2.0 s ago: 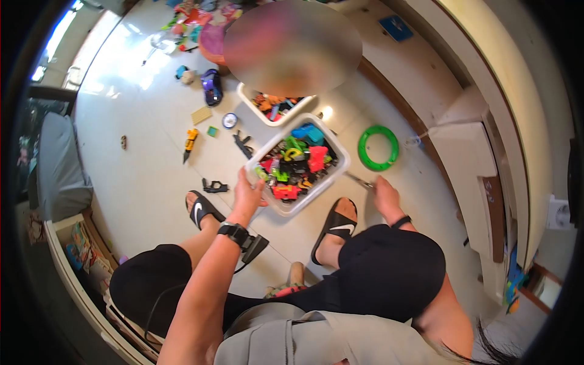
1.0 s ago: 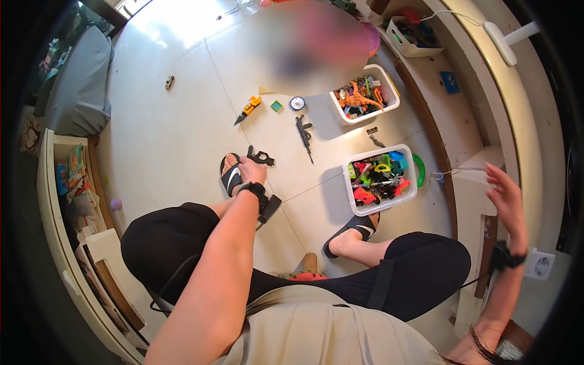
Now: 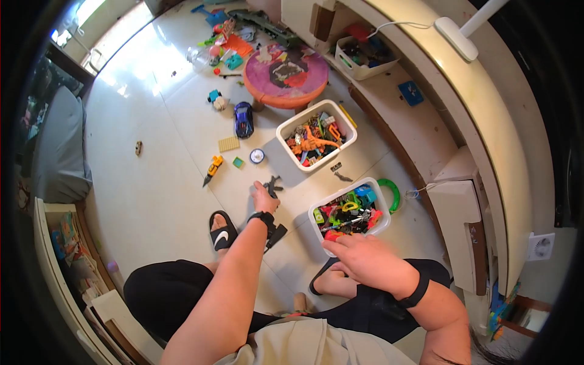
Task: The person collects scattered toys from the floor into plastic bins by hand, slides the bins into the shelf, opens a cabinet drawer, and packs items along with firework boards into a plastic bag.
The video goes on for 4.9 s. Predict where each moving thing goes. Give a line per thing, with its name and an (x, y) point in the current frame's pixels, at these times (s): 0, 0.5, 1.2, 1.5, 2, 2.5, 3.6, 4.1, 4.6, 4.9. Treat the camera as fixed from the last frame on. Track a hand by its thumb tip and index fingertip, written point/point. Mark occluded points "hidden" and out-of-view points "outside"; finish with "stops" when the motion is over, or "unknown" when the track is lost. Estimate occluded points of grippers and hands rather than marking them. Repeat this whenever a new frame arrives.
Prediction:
dark toy rifle: (272, 187) (273, 184) (307, 159) (324, 147) (324, 147) hidden hidden hidden hidden hidden
yellow toy excavator: (214, 169) (214, 169) (214, 169) (214, 169) (223, 158) (320, 123) (321, 134) stops
small green square tile: (238, 162) (238, 162) (238, 162) (238, 162) (238, 162) (238, 162) hidden (246, 158) (307, 158) (307, 158)
round blue and white toy: (257, 156) (257, 156) (257, 156) (257, 156) (257, 156) (257, 156) (257, 158) (254, 151) (341, 138) (341, 138)
left hand: (277, 199)/(260, 183) (280, 194)/(265, 180) (313, 147)/(317, 115) (220, 119)/(220, 102) (224, 165)/(220, 149) (313, 133)/(312, 107) (251, 158)/(252, 149) (250, 153)/(251, 141) (283, 115)/(281, 104) (229, 103)/(220, 82)
right hand: (338, 264)/(330, 241) (343, 277)/(341, 257) (349, 273)/(344, 251) (345, 268)/(337, 244) (348, 247)/(343, 224) (347, 241)/(344, 221) (355, 244)/(353, 224) (356, 245)/(353, 226) (354, 239)/(350, 219) (360, 233)/(358, 216)

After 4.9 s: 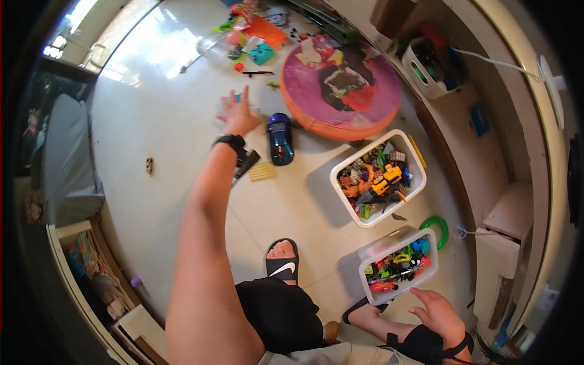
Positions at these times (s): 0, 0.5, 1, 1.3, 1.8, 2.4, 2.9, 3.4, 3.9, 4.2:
teal toy truck: (245, 116) (258, 137) (382, 159) (368, 169) stops
blue toy sports car: (280, 139) (280, 139) (280, 139) (280, 139) (280, 139) (279, 128) (253, 140) (400, 124) (433, 227) (522, 117)
left hand: (259, 116)/(245, 87) (266, 142)/(266, 124) (382, 185)/(394, 165) (326, 210)/(328, 184) (249, 265)/(244, 255) (296, 146)/(272, 122) (268, 144)/(247, 129) (399, 156)/(398, 107) (420, 243)/(442, 215) (512, 146)/(525, 89)
right hand: (413, 310)/(414, 289) (413, 308)/(416, 286) (411, 318)/(412, 295) (405, 321)/(405, 300) (398, 328)/(394, 309) (410, 324)/(412, 303) (409, 337)/(410, 318) (411, 347)/(415, 335) (403, 355)/(404, 346) (404, 355)/(405, 344)

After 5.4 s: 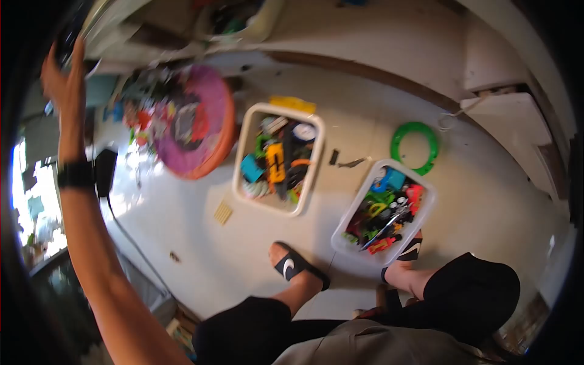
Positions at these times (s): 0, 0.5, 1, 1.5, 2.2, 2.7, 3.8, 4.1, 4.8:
tiny tan toy car: (174, 256) (174, 256) (174, 256) (174, 256) (176, 243) (204, 207) hidden hidden hidden
yellow-green toy dinosaur: (179, 148) (179, 148) (179, 148) (179, 148) (179, 148) (179, 148) (188, 155) (190, 157) (244, 184)
right hand: (408, 270)/(412, 264) (383, 272)/(388, 268) (387, 263)/(386, 258) (494, 265)/(492, 237) (504, 310)/(497, 302) (496, 322)/(486, 318) (490, 327)/(487, 316) (492, 327)/(487, 318) (480, 344)/(473, 339)

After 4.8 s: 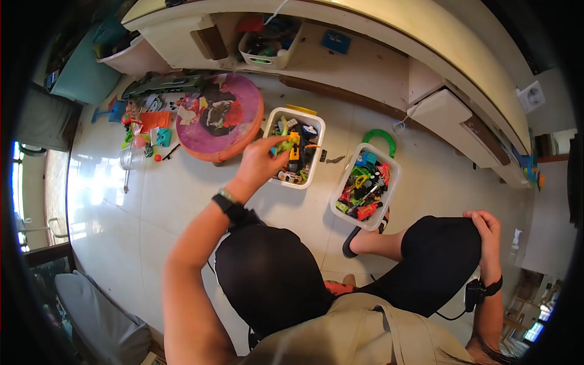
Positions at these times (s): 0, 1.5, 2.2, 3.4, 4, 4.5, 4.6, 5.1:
translucent plastic toy bin: (365, 186) (363, 185) (396, 103) (374, 68) stops
white toy bin with yellow latch: (294, 148) (297, 136) (316, 55) (321, 46) stops
yellow-green toy dinosaur: (285, 145) (311, 110) hidden hidden hidden hidden hidden hidden
round pink and orange stool: (220, 117) (220, 117) (220, 117) (220, 117) (220, 117) (167, 116) (164, 117) (169, 120)
small gray curved toy piece: (335, 160) (335, 160) (335, 160) (291, 91) hidden hidden hidden hidden
left hand: (285, 151)/(284, 137) (291, 163)/(291, 162) (321, 57)/(317, 59) (296, 92)/(290, 93) (265, 119)/(271, 90) (190, 140)/(201, 118) (189, 143)/(195, 119) (227, 215)/(218, 201)
right hand: (474, 211)/(468, 215) (373, 211)/(377, 197) (418, 127)/(413, 123) (469, 202)/(470, 186) (459, 215)/(461, 191) (468, 223)/(468, 198) (469, 222)/(468, 198) (480, 233)/(479, 213)

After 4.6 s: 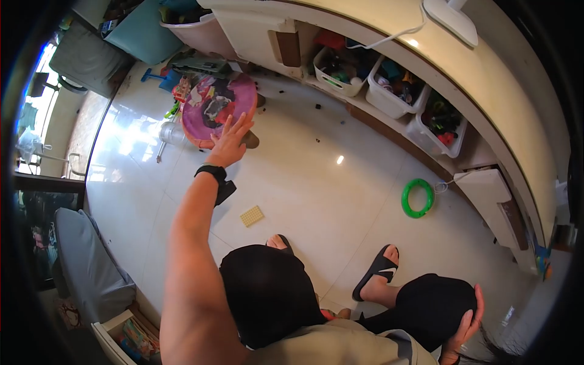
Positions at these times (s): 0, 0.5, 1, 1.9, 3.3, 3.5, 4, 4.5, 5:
red stool with wooden legs: (330, 314) (330, 314) (330, 314) (330, 314) (398, 321) (402, 325) (391, 339) (397, 340) (403, 339)
left hand: (238, 144)/(252, 122) (253, 221)/(249, 205) (263, 183)/(256, 166) (489, 243)/(493, 221) (346, 280)/(341, 277) (346, 270)/(340, 268) (345, 262)/(339, 257) (346, 347)/(342, 343) (366, 328)/(361, 323)
right hand: (470, 310)/(479, 287) (475, 321)/(482, 302) (469, 350)/(479, 336) outside (420, 301)/(415, 302) (413, 307)/(409, 308) (409, 320)/(407, 321) (418, 312)/(419, 311) (418, 316)/(420, 315)

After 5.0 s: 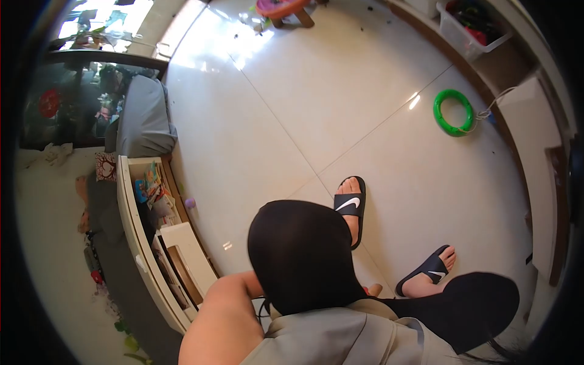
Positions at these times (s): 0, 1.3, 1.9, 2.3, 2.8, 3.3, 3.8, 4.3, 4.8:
red stool with wooden legs: (370, 291) (382, 295) (382, 295) (382, 295) (382, 295) (382, 295) (382, 295) hidden hidden
cream drawer with brown handle: (538, 173) (538, 173) (538, 173) (543, 184) (531, 209) (526, 222) (522, 240) (524, 235) (524, 235)

